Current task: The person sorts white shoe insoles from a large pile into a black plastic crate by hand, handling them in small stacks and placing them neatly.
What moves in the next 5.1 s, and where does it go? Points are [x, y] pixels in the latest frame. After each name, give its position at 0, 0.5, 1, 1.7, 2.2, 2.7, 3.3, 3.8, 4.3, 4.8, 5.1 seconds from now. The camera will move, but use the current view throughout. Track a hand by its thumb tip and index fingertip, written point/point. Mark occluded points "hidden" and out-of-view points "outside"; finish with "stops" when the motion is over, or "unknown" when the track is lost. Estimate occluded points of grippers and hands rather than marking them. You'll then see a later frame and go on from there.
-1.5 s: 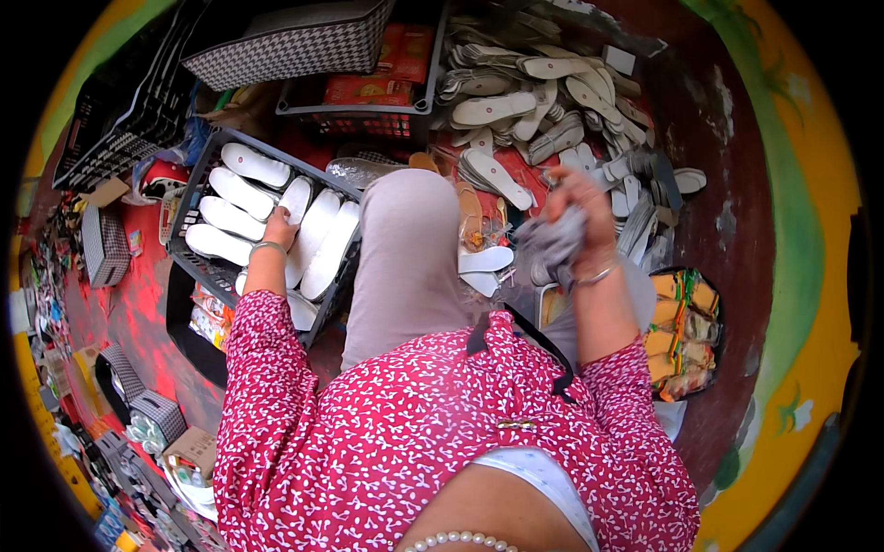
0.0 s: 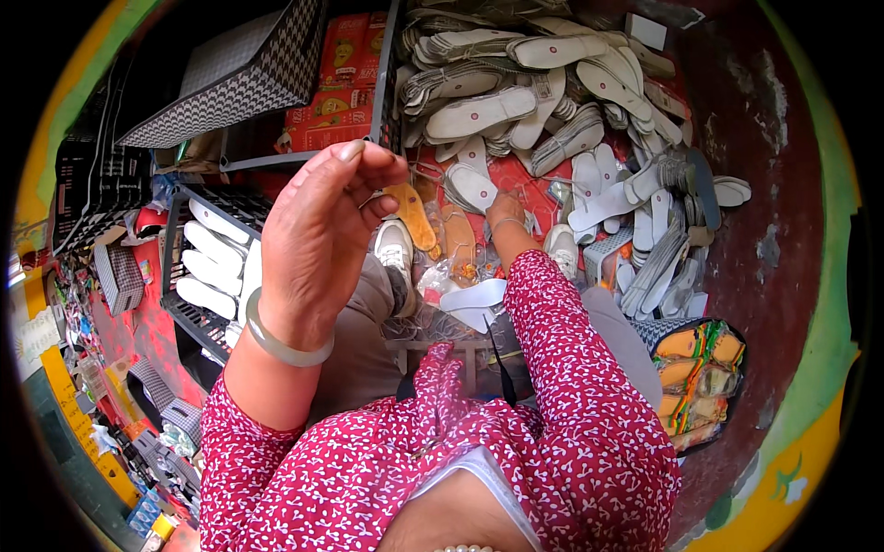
grey cloth: hidden hidden hidden [542, 239] [502, 354] [502, 353] [502, 350] [510, 356] [488, 362] [515, 365] [509, 328]
stack of white insoles with purple sticker: [474, 189] [479, 200] [466, 208] [491, 150] [385, 107] [416, 100] [420, 117] [413, 126] [436, 141] [479, 186] [445, 144]
left hand: [337, 152]/[375, 155] [354, 154]/[395, 159] [374, 158]/[417, 165] [484, 162]/[509, 144] [340, 130]/[400, 77] [362, 76]/[433, 54] [381, 143]/[459, 88] [355, 101]/[436, 76] [397, 124]/[473, 108] [482, 159]/[509, 149] [446, 120]/[461, 91]
right hand: [493, 205]/[503, 190] [488, 208]/[491, 202] [487, 222]/[494, 209] [524, 162]/[515, 157] [476, 297]/[468, 224] [487, 249]/[476, 192] [509, 274]/[544, 219] [529, 283]/[529, 278] [488, 292]/[491, 271] [503, 312]/[499, 302] [507, 276]/[510, 257]

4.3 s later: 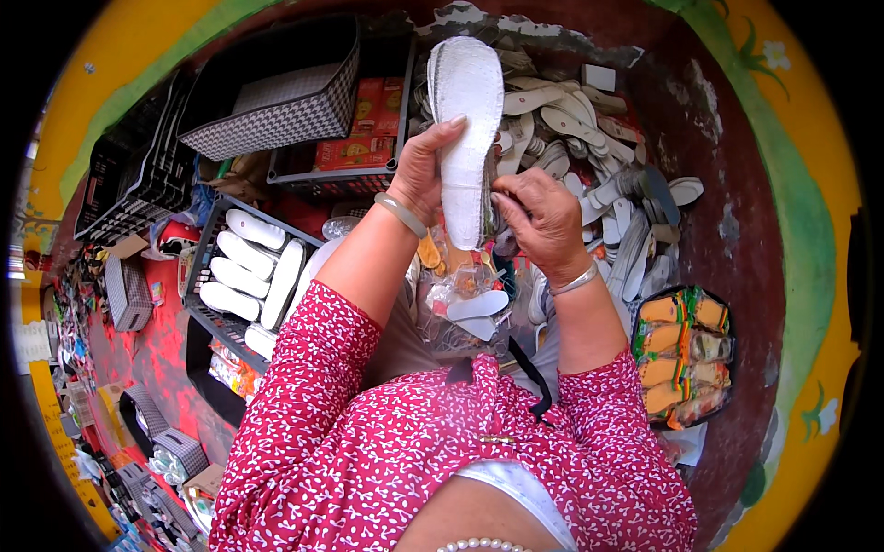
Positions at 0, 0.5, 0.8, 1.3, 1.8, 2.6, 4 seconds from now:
grey cloth: [507, 244] [523, 261] [515, 232] [526, 232] [535, 231] [579, 229] [576, 207]
stack of white insoles with purple sticker: [464, 138] [488, 161] [466, 144] [473, 145] [514, 169] [567, 166] [574, 156]
left hand: [453, 120]/[483, 120] [491, 136]/[502, 139] [471, 124]/[475, 114] [482, 138]/[465, 124] [513, 156]/[509, 140] [506, 207]/[514, 183] [520, 206]/[534, 150]
right hand: [501, 199]/[502, 182] [510, 223]/[506, 217] [509, 199]/[509, 187] [488, 211]/[489, 204] [529, 169]/[518, 156] [605, 163]/[576, 143] [599, 158]/[586, 157]

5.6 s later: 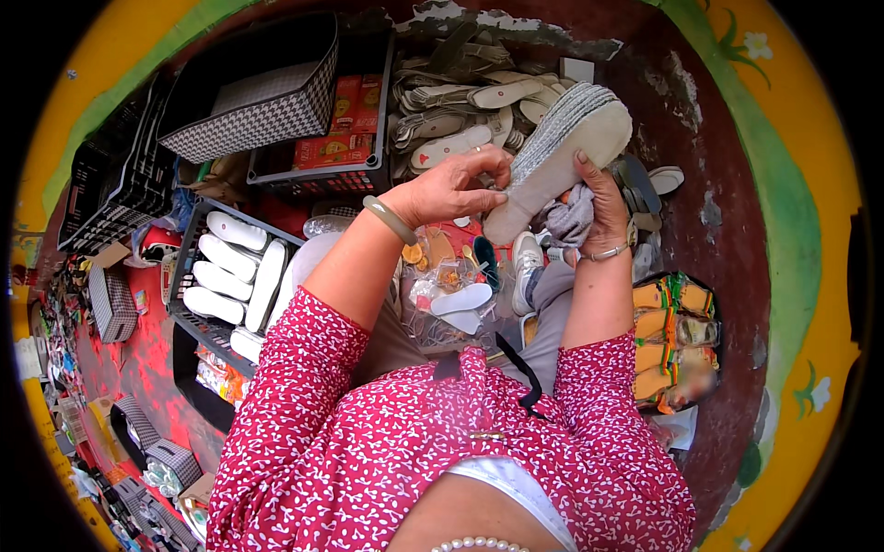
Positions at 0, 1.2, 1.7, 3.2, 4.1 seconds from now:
grey cloth: [568, 218] [533, 190] [527, 188] [549, 234] [585, 260]
stack of white insoles with purple sticker: [557, 157] [557, 145] [554, 143] [561, 183] [579, 207]
left hand: [502, 204]/[501, 190] [487, 171]/[489, 116] [486, 169]/[483, 113] [468, 150]/[482, 113] [454, 155]/[474, 149]
right hand: [583, 150]/[569, 146] [582, 145]/[562, 134] [578, 146]/[559, 133] [579, 171]/[551, 143] [637, 222]/[619, 206]

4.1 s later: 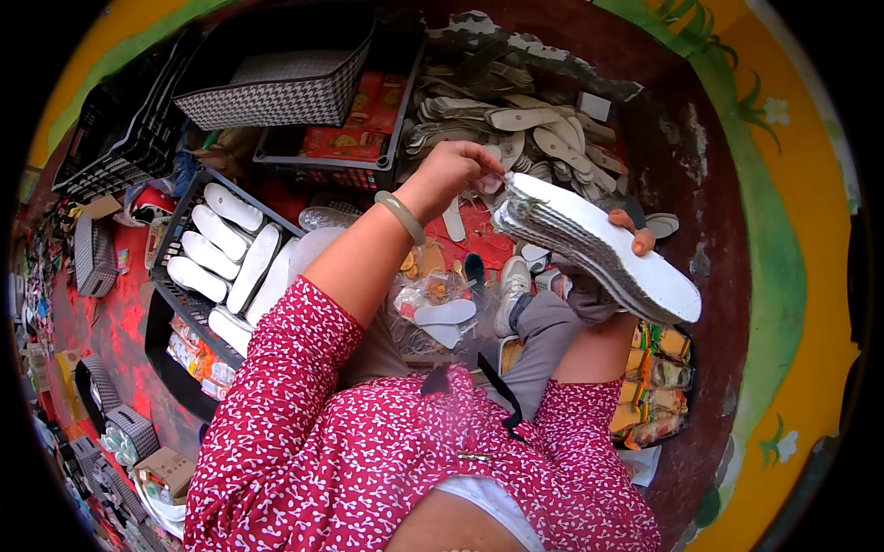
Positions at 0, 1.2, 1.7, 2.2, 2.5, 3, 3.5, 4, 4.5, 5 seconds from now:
grey cloth: [591, 295] [538, 253] [522, 251] [522, 253] [524, 253] [528, 254] [524, 254] [576, 259] [626, 405] [630, 428]
stack of white insoles with purple sticker: [594, 246] [531, 204] [520, 188] [515, 194] [513, 200] [506, 192] [505, 194] [476, 162] [494, 181] [500, 188]
thin stack of plain white insoles: hidden hidden hidden hidden hidden [539, 210] [537, 211] [590, 225] [661, 393] [639, 398]
left hand: [479, 173]/[499, 171] [540, 216]/[535, 178] [537, 209]/[539, 174] [534, 215]/[527, 162] [527, 216]/[528, 170] [520, 200]/[529, 171] [520, 198]/[530, 176] [486, 151]/[491, 157] [506, 177]/[514, 162] [508, 191]/[524, 174]
right hand: [644, 268]/[631, 251] [550, 194]/[539, 187] [541, 192]/[529, 179] [534, 193]/[527, 184] [536, 195]/[530, 184] [543, 190]/[532, 181] [534, 195]/[527, 182] [607, 213]/[593, 201] [648, 381]/[643, 379] [647, 397]/[652, 405]

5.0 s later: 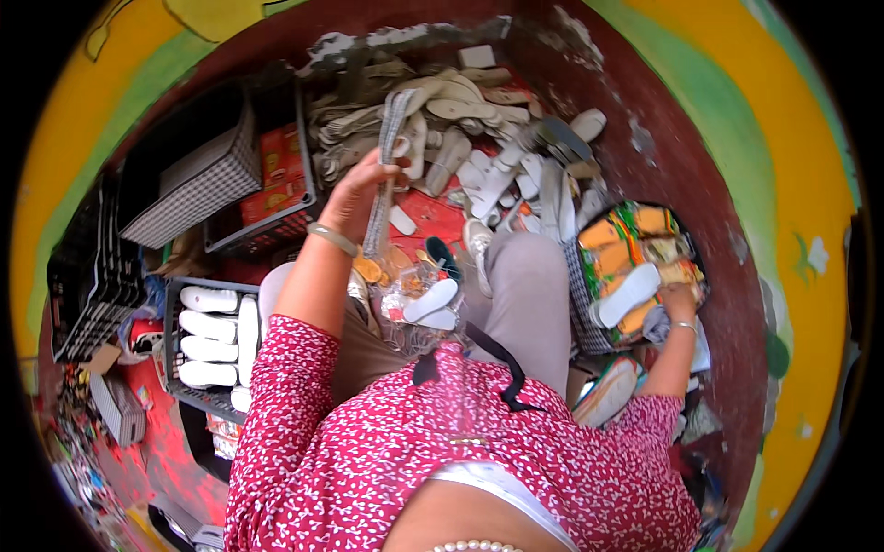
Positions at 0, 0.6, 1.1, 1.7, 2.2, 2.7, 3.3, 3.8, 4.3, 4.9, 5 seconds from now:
grey cloth: [656, 324] [445, 170] [463, 171] [467, 172] [468, 167] [463, 171] [478, 187] [466, 190] [439, 240] [432, 242] [427, 245]
stack of white insoles with purple sticker: [385, 168] [386, 176] [410, 185] [413, 192] [419, 188] [421, 185] [428, 176] [418, 189] [369, 155] [350, 163] [342, 166]
left hand: [389, 167]/[404, 144] [368, 157]/[417, 156] [391, 141]/[434, 152] [399, 152]/[440, 168] [410, 161]/[437, 148] [438, 184]/[436, 137] [417, 167]/[415, 139] [428, 175]/[439, 169] [359, 129]/[369, 127] [331, 131]/[348, 111] [315, 130]/[335, 105]
right hand: [658, 286]/[667, 292] [431, 114]/[439, 92] [458, 127]/[465, 120] [460, 126]/[463, 112] [470, 123]/[472, 113] [463, 115]/[455, 117] [459, 130]/[446, 130] [449, 131]/[434, 133] [394, 187]/[392, 184] [392, 188]/[376, 192] [388, 198]/[374, 203]

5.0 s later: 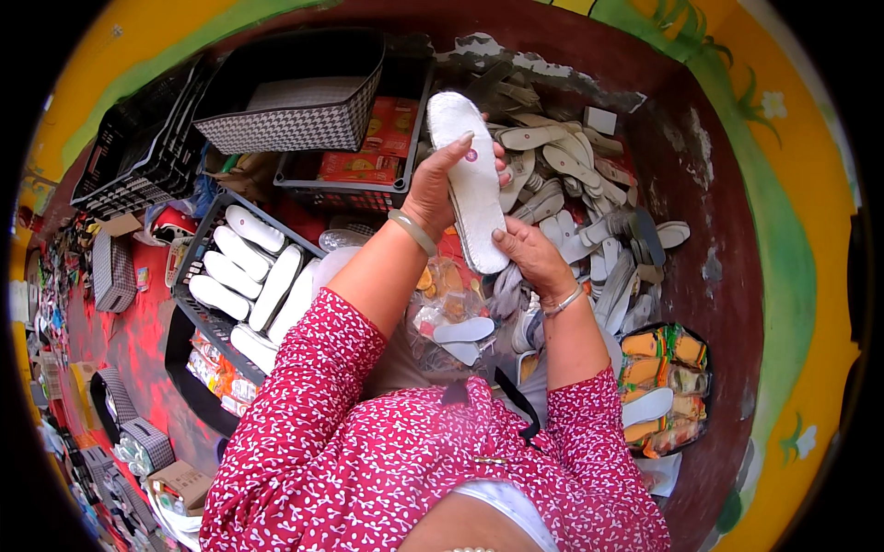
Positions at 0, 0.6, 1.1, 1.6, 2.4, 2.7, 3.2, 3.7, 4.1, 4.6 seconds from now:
grey cloth: [508, 288] [516, 294] [515, 295] [509, 282] [572, 178] [541, 190] [476, 239] [578, 208] [561, 188] [486, 225]
stack of white insoles with purple sticker: [470, 181] [465, 187] [467, 185] [480, 179] [504, 228] [498, 214] [452, 177] [492, 197] [500, 220] [459, 177]
left hand: [468, 138]/[487, 122] [446, 137]/[464, 100] [455, 128]/[464, 99] [477, 145]/[475, 142] [519, 197]/[529, 210] [502, 180]/[517, 195] [451, 147]/[470, 157] [498, 161]/[507, 183] [513, 186]/[527, 201] [462, 141]/[488, 154]
right hand: [495, 231]/[476, 227] [498, 243]/[481, 226] [498, 240]/[480, 224] [498, 225]/[485, 215] [571, 182]/[577, 167] [538, 195]/[544, 180] [497, 264]/[477, 244] [598, 196]/[600, 178] [561, 203]/[565, 175] [497, 247]/[481, 228]

